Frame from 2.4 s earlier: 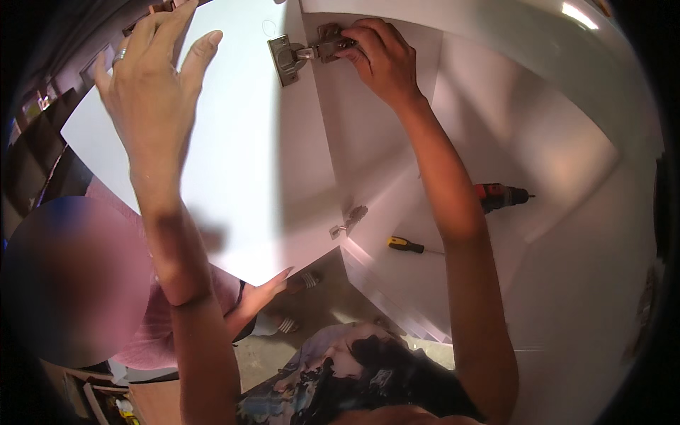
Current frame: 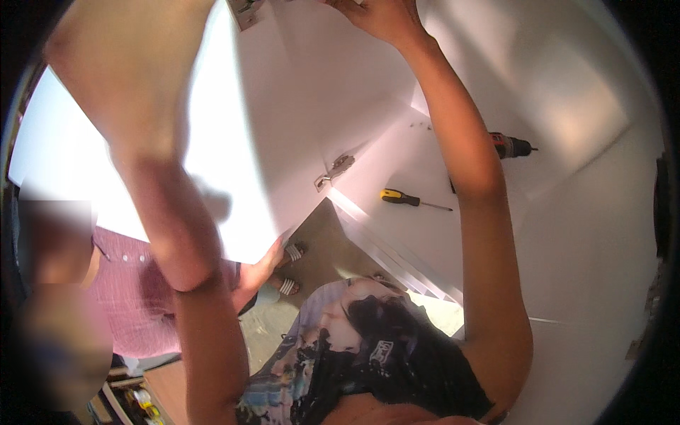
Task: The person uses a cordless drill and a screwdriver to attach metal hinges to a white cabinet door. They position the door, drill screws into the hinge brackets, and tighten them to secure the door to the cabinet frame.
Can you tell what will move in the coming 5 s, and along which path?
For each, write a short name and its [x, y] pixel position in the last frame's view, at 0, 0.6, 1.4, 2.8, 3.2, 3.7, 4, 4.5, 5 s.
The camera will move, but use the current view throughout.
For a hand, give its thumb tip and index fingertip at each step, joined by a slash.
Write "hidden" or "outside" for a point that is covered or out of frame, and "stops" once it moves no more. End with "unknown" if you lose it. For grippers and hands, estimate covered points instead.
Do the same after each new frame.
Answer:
orange and black cordless drill: [504, 147] [504, 147] [523, 166] [572, 155] [561, 134] [569, 91] [565, 73] [549, 51] [495, 29]
white cabinet door: [202, 143] [155, 107] stops
small metal screw: hidden hidden [440, 97] outside outside outside outside hidden hidden
left hand: outside [420, 122]/[423, 118] [439, 103]/[440, 101] outside outside outside outside unknown
right hand: outside [470, 158]/[500, 162] [493, 170]/[506, 157] [476, 127]/[478, 85] [471, 112]/[469, 73] [479, 106]/[471, 70] [479, 112]/[470, 84] [473, 109]/[466, 92] [485, 110]/[485, 92]

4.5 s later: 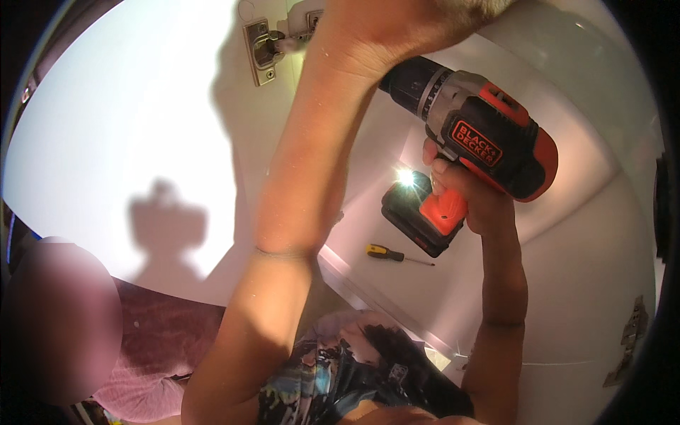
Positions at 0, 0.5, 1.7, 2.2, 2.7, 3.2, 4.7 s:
orange and black cordless drill: [478, 143] [488, 158] [508, 236] [507, 233] [536, 227] [549, 253] [587, 196]
small metal screw: hidden hidden hidden hidden [408, 73] [407, 53] [345, 7]
right hand: [436, 167]/[431, 152] [447, 167]/[448, 150] [491, 243]/[496, 221] [492, 242]/[497, 217] [500, 245]/[508, 203] [506, 266]/[520, 215] [541, 229]/[536, 161]

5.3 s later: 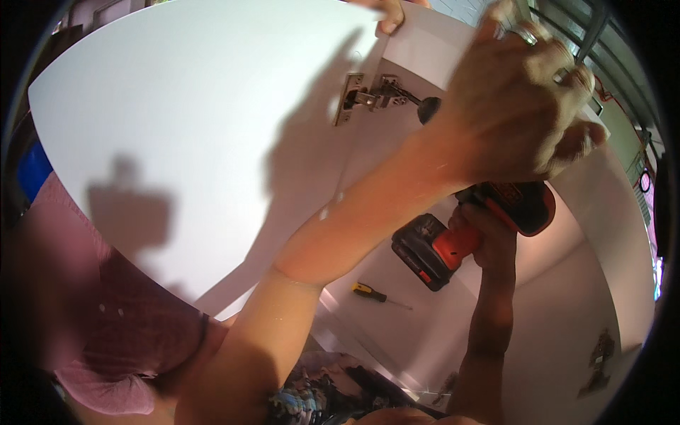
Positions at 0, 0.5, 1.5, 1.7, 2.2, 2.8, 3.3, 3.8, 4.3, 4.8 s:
orange and black cordless drill: [499, 205] [507, 208] [501, 276] [479, 281] [473, 286] [395, 295] [399, 295] [394, 299] [391, 299] [419, 293]
small metal screw: hidden hidden hidden hidden [412, 213] [343, 250] [344, 251] [351, 248] [352, 245] [355, 243]
left hand: [579, 144]/[568, 101] [589, 150]/[563, 111] [404, 199]/[405, 202] [371, 213]/[373, 211] [412, 215]/[411, 214] [338, 242]/[343, 246] [342, 237]/[345, 246] [351, 236]/[350, 242] [350, 236]/[349, 235] [355, 260]/[358, 247]
right hand: [467, 206]/[468, 187] [464, 208]/[465, 199] [481, 282]/[489, 251] [464, 285]/[470, 264] [462, 293]/[461, 276] [384, 308]/[379, 294] [389, 310]/[382, 293] [377, 311]/[375, 297] [372, 307]/[371, 296] [405, 299]/[404, 283]

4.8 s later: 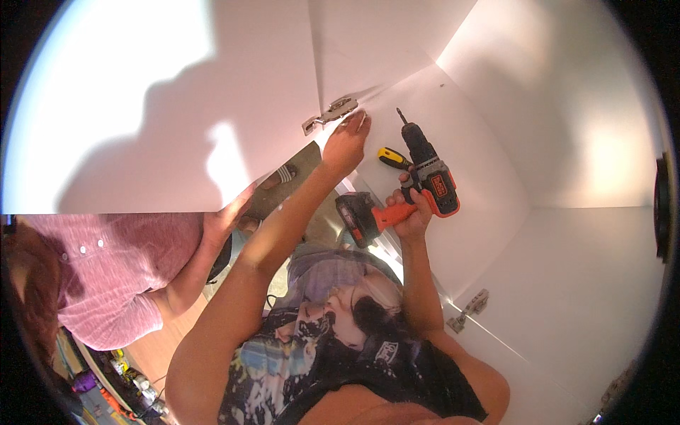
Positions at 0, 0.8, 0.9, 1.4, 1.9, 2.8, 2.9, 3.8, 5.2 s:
orange and black cordless drill: [429, 188] [421, 185] [419, 185] [413, 188] [400, 186] [396, 181] [396, 182] [394, 183] [389, 173]
left hand: [362, 135]/[366, 120] [364, 118]/[363, 116] [359, 112]/[360, 110] [352, 105]/[358, 107] [353, 109]/[353, 112] [355, 115]/[349, 108] [355, 116]/[349, 108] [356, 149]/[349, 153] [360, 148]/[353, 153]
right hand: [412, 193]/[415, 171] [405, 197]/[404, 172] [403, 199]/[400, 173] [392, 200]/[392, 179] [377, 195]/[379, 178] [373, 193]/[377, 168] [373, 193]/[377, 169] [370, 191]/[373, 175] [368, 182]/[370, 173]

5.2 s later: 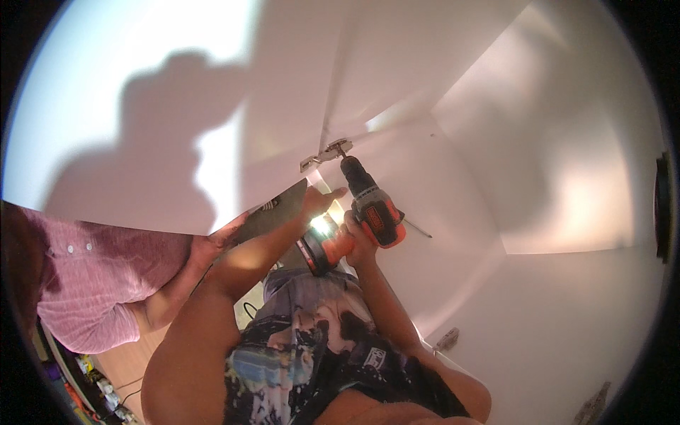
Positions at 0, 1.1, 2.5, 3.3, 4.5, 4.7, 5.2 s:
orange and black cordless drill: [370, 216] [446, 245] [432, 232] [434, 220] [404, 222] [417, 214] [452, 242]
small metal screw: [432, 135] [427, 154] [378, 154] [375, 148] hidden hidden hidden
left hand: [344, 189]/[336, 194] [426, 151]/[425, 149] [376, 158]/[381, 157] [370, 161]/[374, 160] [365, 193]/[360, 187] [362, 196]/[359, 192] [370, 209]/[356, 214]
right hand: [350, 222]/[352, 214] [434, 254]/[431, 232] [375, 236]/[382, 221] [385, 228]/[386, 216] [376, 241]/[383, 224] [386, 229]/[391, 216] [439, 251]/[437, 234]

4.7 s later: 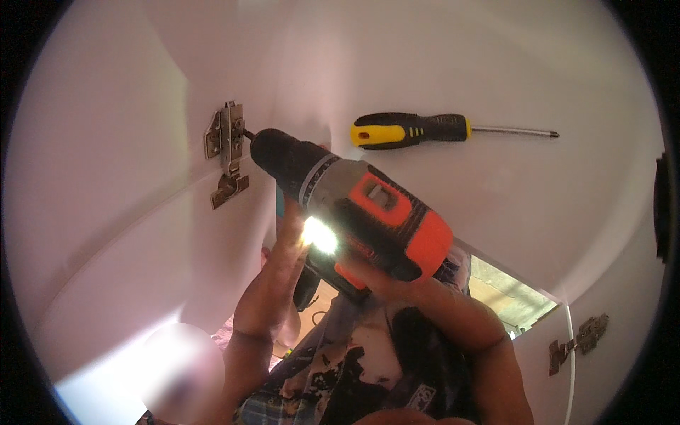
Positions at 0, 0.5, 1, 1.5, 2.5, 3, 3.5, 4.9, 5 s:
orange and black cordless drill: [367, 218] [473, 258] hidden hidden hidden hidden hidden hidden hidden
yellow and black screwdriver: [438, 129] [438, 129] [460, 109] [279, 280] outside hidden hidden hidden hidden
white cabinet door: [149, 292] [149, 292] [149, 292] [149, 292] [149, 292] [101, 259] [96, 264] [99, 253] [102, 255]
left hand: [303, 188]/[314, 159] [335, 186]/[333, 190] [448, 119]/[435, 86] [305, 293]/[302, 237] outside [159, 409]/[147, 390] [160, 410]/[147, 392] [164, 402]/[149, 389] [168, 399]/[151, 387]
right hand: [335, 257]/[336, 226] [421, 312]/[426, 256] unknown

